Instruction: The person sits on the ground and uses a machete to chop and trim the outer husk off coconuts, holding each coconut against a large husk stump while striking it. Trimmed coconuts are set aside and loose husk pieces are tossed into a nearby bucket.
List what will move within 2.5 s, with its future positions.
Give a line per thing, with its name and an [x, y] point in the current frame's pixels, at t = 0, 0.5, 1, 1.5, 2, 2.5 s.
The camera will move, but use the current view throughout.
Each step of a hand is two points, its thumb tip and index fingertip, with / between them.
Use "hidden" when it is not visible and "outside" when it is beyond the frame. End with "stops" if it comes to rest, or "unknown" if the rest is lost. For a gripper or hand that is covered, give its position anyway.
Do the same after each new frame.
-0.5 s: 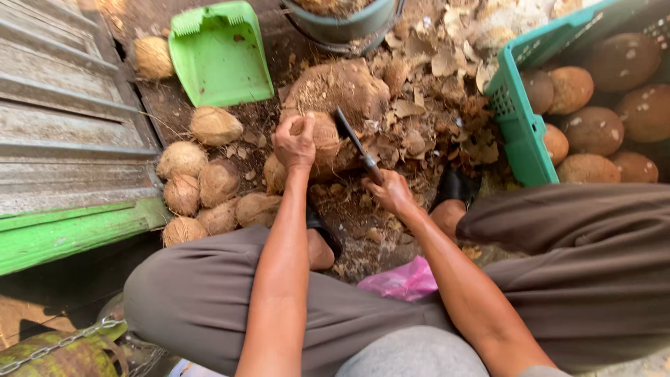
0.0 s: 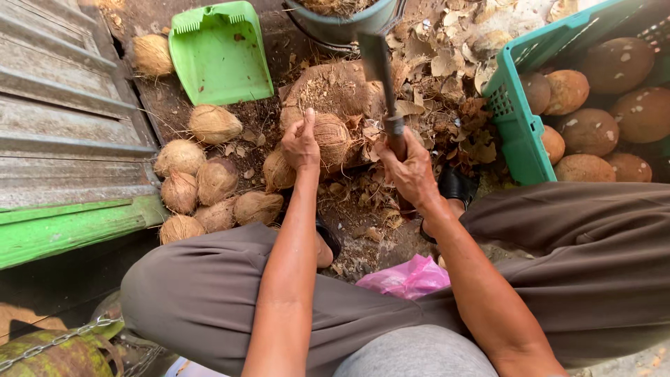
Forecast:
machete with dark blade: [387, 94] [384, 105] [385, 106] [357, 134] [365, 137] [357, 137]
left hand: [308, 110]/[311, 127] [309, 108]/[313, 125] [309, 111]/[315, 127] [313, 110]/[317, 125] [318, 114]/[317, 126] [310, 110]/[301, 106]
right hand: [379, 150]/[386, 153] [369, 161]/[378, 174] [367, 158]/[379, 174] [365, 161]/[375, 176] [364, 171]/[378, 183] [361, 169]/[377, 180]

